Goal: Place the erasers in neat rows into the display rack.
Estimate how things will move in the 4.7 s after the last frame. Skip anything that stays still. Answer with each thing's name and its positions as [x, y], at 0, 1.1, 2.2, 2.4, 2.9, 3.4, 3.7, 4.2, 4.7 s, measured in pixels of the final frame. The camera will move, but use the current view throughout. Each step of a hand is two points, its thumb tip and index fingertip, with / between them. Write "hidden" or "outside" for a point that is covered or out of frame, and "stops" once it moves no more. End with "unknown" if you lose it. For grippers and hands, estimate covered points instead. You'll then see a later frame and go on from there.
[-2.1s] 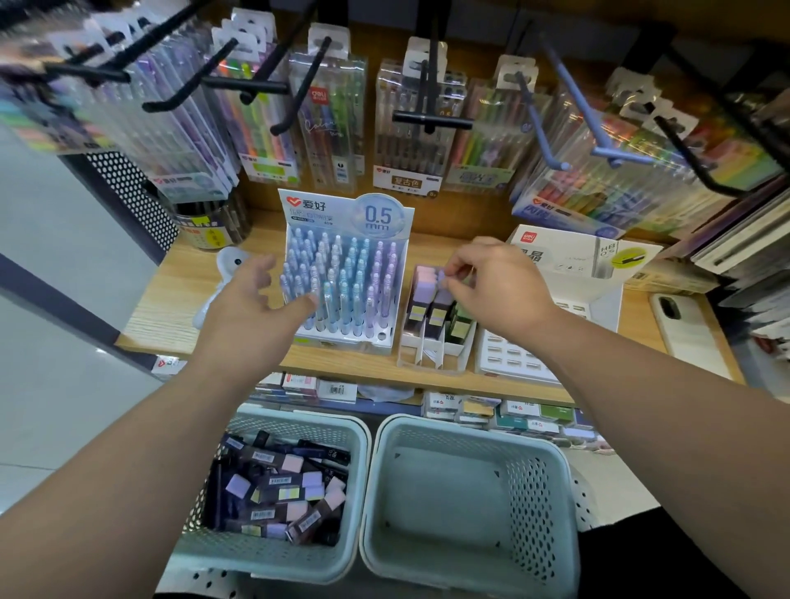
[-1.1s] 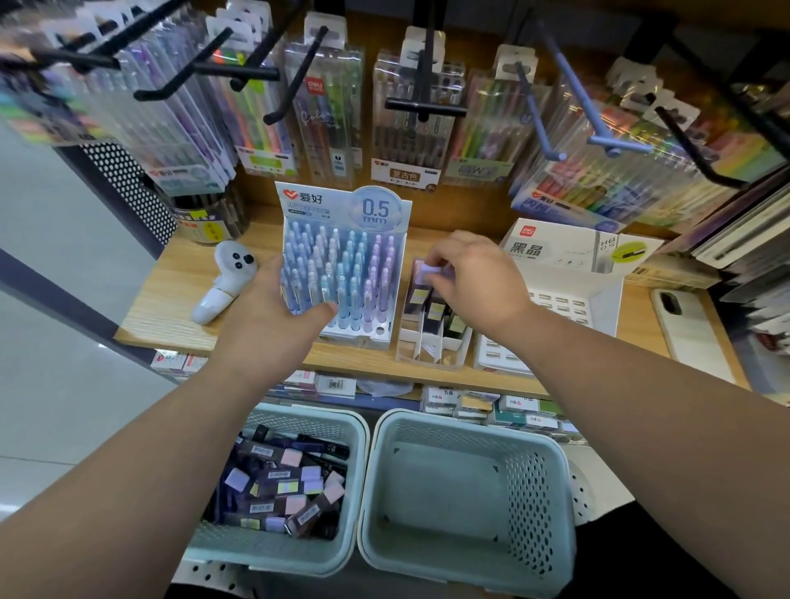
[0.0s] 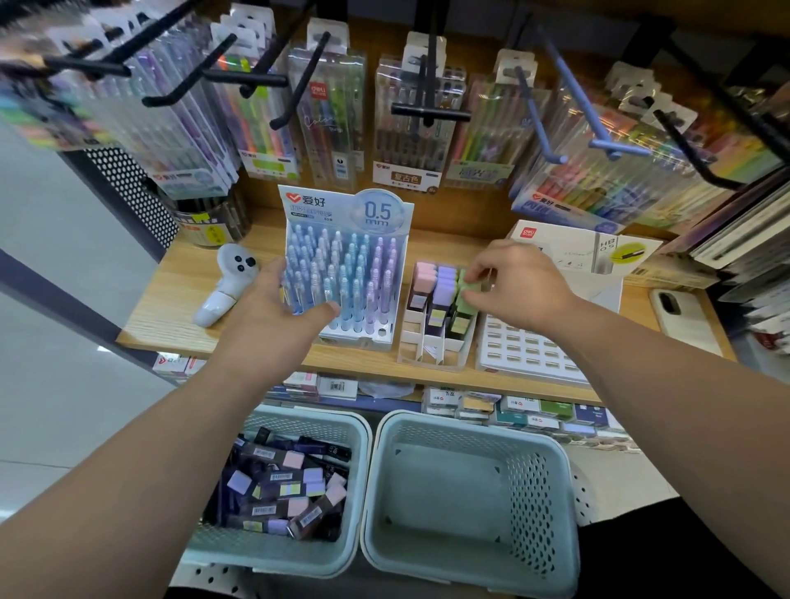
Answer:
pink-capped slim case: hidden hidden hidden hidden hidden hidden hidden [220, 453] [128, 476]
bunch of pastel slim cases: hidden hidden [316, 492] [314, 492] [310, 462] [323, 465] [307, 479] [180, 463] [106, 503]
left hand: [332, 296]/[294, 252] [250, 490]/[261, 460] [310, 504]/[299, 500] [309, 503]/[296, 503] [326, 485]/[308, 493] [339, 497]/[327, 499] [327, 490]/[322, 491] [203, 484]/[202, 473] [116, 511]/[148, 493]
right hand: [465, 289]/[466, 284] [365, 467]/[378, 459] [365, 470]/[379, 457] [366, 470]/[380, 456] [367, 471]/[380, 457] [367, 471]/[380, 458] [366, 472]/[379, 458] [347, 447]/[356, 450] [266, 448]/[280, 446]

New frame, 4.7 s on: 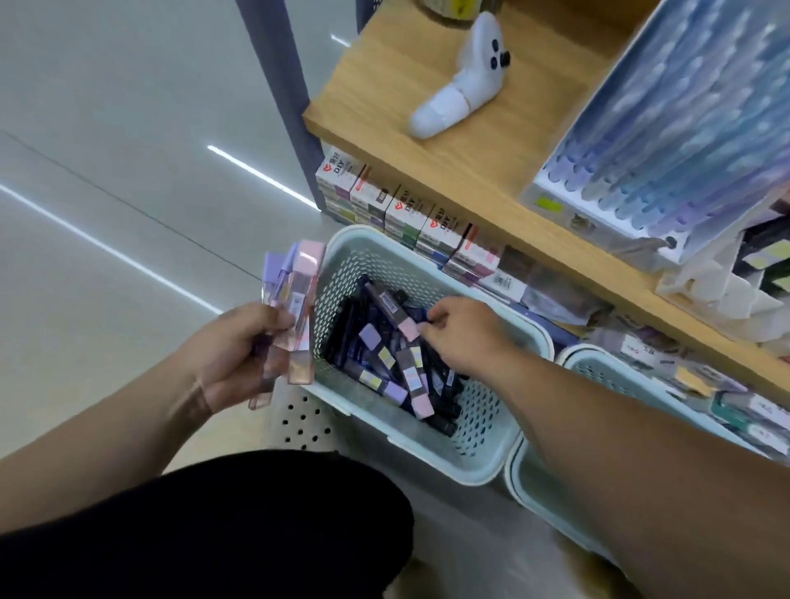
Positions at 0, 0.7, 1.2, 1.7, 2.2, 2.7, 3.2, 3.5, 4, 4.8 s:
pink-capped slim case: [300, 294] [301, 316] [304, 313] [308, 314] [308, 316] [306, 314] [309, 315] [314, 316] [366, 224] hidden
bunch of pastel slim cases: [274, 314] [270, 327] [275, 327] [279, 332] [277, 335] [276, 334] [277, 335] [282, 339] [321, 249] outside
left hand: [294, 332]/[307, 318] [293, 346]/[304, 331] [303, 345]/[314, 321] [309, 349]/[317, 332] [305, 340]/[315, 331] [305, 339]/[315, 329] [308, 341]/[316, 330] [310, 341]/[318, 331] [366, 250]/[379, 232] unknown
right hand: [417, 319]/[428, 322] [392, 331]/[404, 328] [407, 367]/[417, 349] [407, 373]/[410, 369] [375, 367]/[388, 363] [384, 397]/[395, 376] [391, 395]/[401, 376] [399, 394]/[415, 386] [484, 324]/[489, 306] unknown

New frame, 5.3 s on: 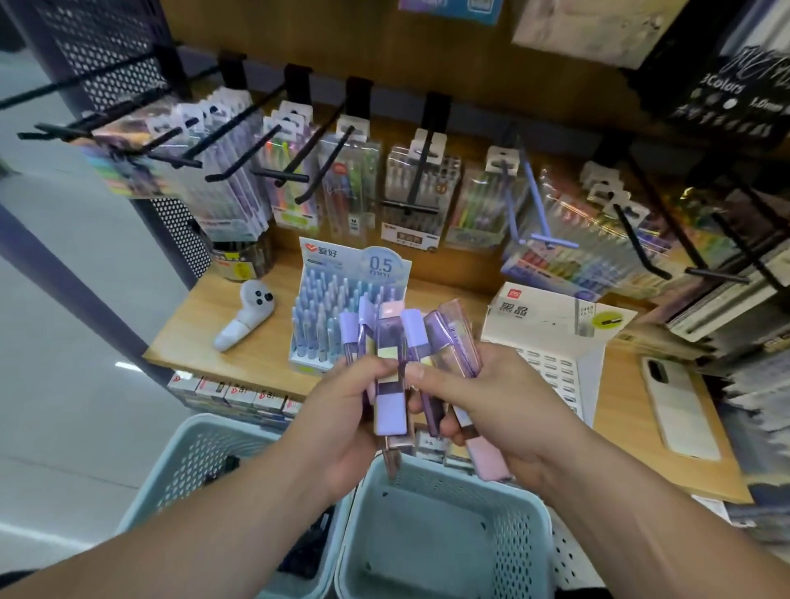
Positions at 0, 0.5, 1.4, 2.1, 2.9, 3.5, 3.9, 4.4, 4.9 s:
purple-capped slim case: hidden hidden hidden [430, 374] [464, 373] [446, 367] [455, 359] [437, 353] [429, 361]
pink-capped slim case: [459, 333] [461, 333] [473, 347] [447, 348] [473, 330] [480, 336] [470, 326] [451, 317] [438, 340]
pink-capped slim case: [474, 430] [470, 418] [441, 433] [405, 394] [382, 377] [377, 375] [374, 380] [374, 375] [368, 373]
purple-capped slim case: [423, 364] [419, 369] [413, 436] [379, 411] [359, 404] [356, 405] [352, 407] [352, 402] [347, 401]
pink-capped slim case: [390, 325] [395, 318] [413, 359] [381, 343] [357, 339] [349, 342] [344, 345] stops
bunch of pastel slim cases: [360, 350] [367, 351] [384, 387] [352, 372] [329, 363] [322, 364] [318, 366] [320, 360] [314, 359]
left hand: [398, 365]/[413, 364] [396, 358]/[406, 352] [444, 422]/[439, 391] [404, 387]/[412, 364] [384, 380]/[380, 364] [379, 378]/[372, 366] [373, 379]/[367, 360] [374, 375]/[369, 360] [370, 373]/[362, 356]
right hand: [405, 366]/[412, 375] [424, 364]/[424, 373] [422, 344]/[420, 351] [404, 360]/[403, 361] [449, 366]/[447, 359] [460, 364]/[466, 363] [462, 357]/[463, 353] [455, 344]/[457, 343] [438, 349]/[441, 337]

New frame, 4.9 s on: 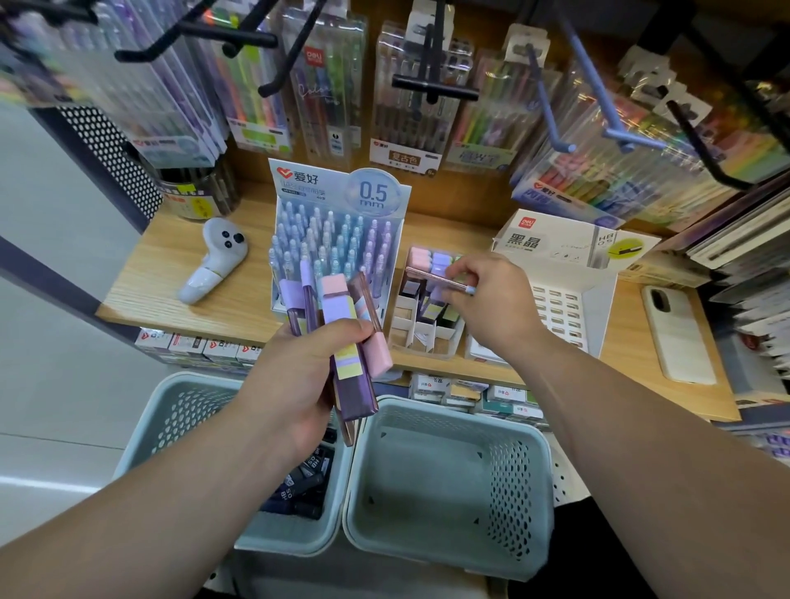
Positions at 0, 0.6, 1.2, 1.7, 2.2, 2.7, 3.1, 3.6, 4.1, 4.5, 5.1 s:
pink-capped slim case: [441, 280] [442, 260] [448, 264] [426, 281] [416, 282] [413, 285] hidden hidden hidden hidden hidden
pink-capped slim case: [370, 324] [370, 323] [358, 310] [364, 307] [365, 314] [365, 315] [363, 310] [383, 256] [424, 275] [408, 283] [408, 290]
purple-capped slim case: [348, 358] [347, 358] [330, 347] [336, 344] [337, 349] [338, 349] [338, 344] [348, 345] [335, 341] [310, 339] [309, 344]
pink-capped slim case: [334, 288] [334, 283] [317, 269] [325, 270] [328, 274] [328, 276] [323, 272] [324, 266] [313, 267] [289, 266] [290, 270]
bunch of pastel slim cases: [304, 311] [302, 310] [286, 296] [292, 295] [295, 297] [296, 299] [291, 296] [294, 292] [282, 291] [257, 292] [259, 295]
left hand: [372, 323]/[362, 304] [371, 321]/[364, 303] [358, 302]/[351, 283] [363, 306]/[357, 293] [367, 313]/[364, 295] [365, 314]/[361, 295] [366, 310]/[362, 295] [368, 305]/[354, 287] [357, 305]/[343, 288] [332, 302]/[324, 292] [336, 308]/[328, 299]
right hand: [441, 289]/[444, 276] [463, 255]/[458, 273] [449, 256]/[458, 250] [431, 259]/[424, 249] [424, 265]/[426, 260] [422, 270]/[420, 268] [359, 287]/[395, 317] [412, 294]/[409, 289] [426, 257]/[426, 247] [408, 260]/[414, 261] [405, 272]/[414, 272]

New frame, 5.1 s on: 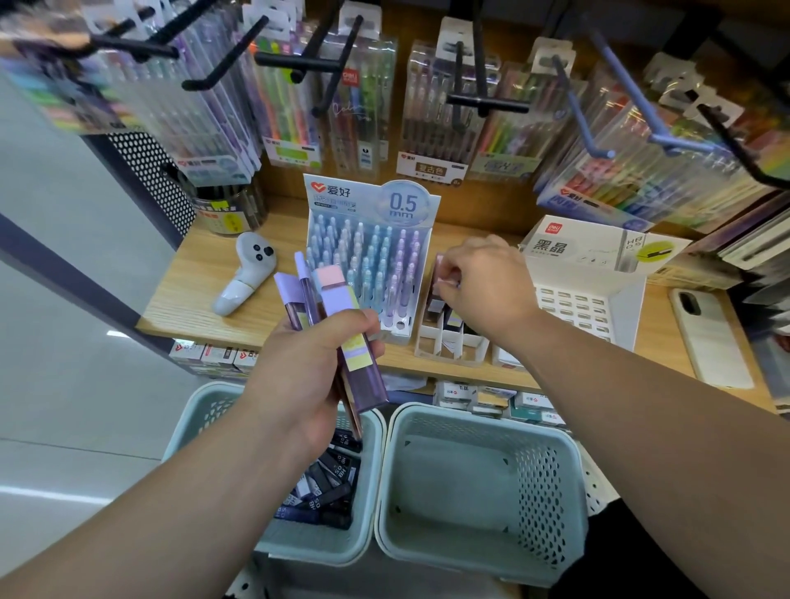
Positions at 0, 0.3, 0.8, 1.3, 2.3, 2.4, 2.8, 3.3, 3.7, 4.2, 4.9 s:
purple-capped slim case: [355, 350] [384, 355] [454, 341] [480, 301] [464, 313] [466, 319] hidden hidden hidden hidden hidden
purple-capped slim case: hidden hidden [426, 388] [404, 352] [396, 356] [401, 359] [421, 370] [451, 332] [453, 374] [477, 311] [460, 317]
pink-capped slim case: [330, 279] [363, 280] [413, 303] [389, 297] [381, 295] [388, 295] [416, 302] [414, 320] [406, 333] [395, 334] [404, 337]
bunch of pastel slim cases: [301, 304] [332, 304] [383, 308] [361, 311] [353, 310] [358, 311] [387, 319] [378, 310] [371, 317] [355, 308] [362, 313]
left hand: [375, 316]/[366, 307] [406, 321]/[395, 308] [457, 326]/[447, 304] [425, 318]/[421, 310] [417, 321]/[414, 315] [424, 322]/[420, 319] [459, 342]/[443, 327] [439, 340]/[434, 325] [444, 329]/[430, 322] [413, 329]/[411, 321] [423, 334]/[420, 327]
right hand: [434, 280]/[442, 280] [380, 268]/[405, 289] [435, 294]/[446, 297] [487, 285]/[497, 281] [457, 290]/[469, 287] [444, 276]/[459, 287] [421, 320]/[427, 312] [480, 315]/[485, 302] [454, 382]/[427, 338] [483, 287]/[481, 271] [462, 303]/[465, 295]

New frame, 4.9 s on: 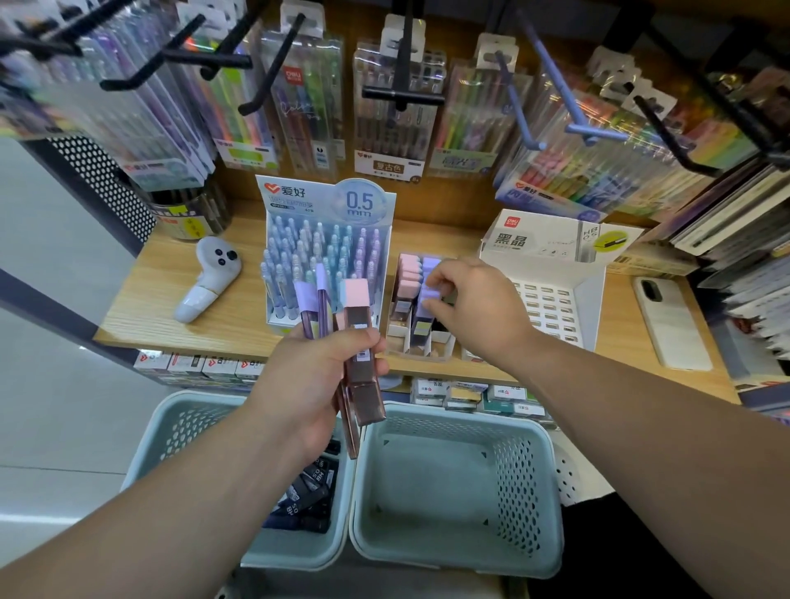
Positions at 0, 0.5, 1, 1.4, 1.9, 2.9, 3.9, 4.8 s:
pink-capped slim case: [360, 336] [389, 322] [393, 318] [396, 291] [411, 279] [404, 299] hidden hidden
pink-capped slim case: hidden [366, 381] [367, 374] [355, 346] [341, 347] [337, 353] [393, 291] [402, 306]
bunch of pastel slim cases: [316, 314] [336, 315] [336, 306] [320, 300] [304, 307] [303, 310] [323, 320] [305, 334]
left hand: [379, 331]/[377, 325] [399, 328]/[399, 327] [401, 317]/[389, 322] [386, 304]/[371, 300] [366, 317]/[354, 317] [362, 322]/[355, 322] [365, 302]/[374, 316] [319, 312]/[332, 318]
right hand: [425, 299]/[428, 291] [394, 285]/[400, 279] [392, 265]/[403, 266] [417, 253]/[403, 229] [420, 244]/[409, 236] [414, 284]/[407, 285] [418, 249]/[412, 262] [401, 287]/[409, 289]

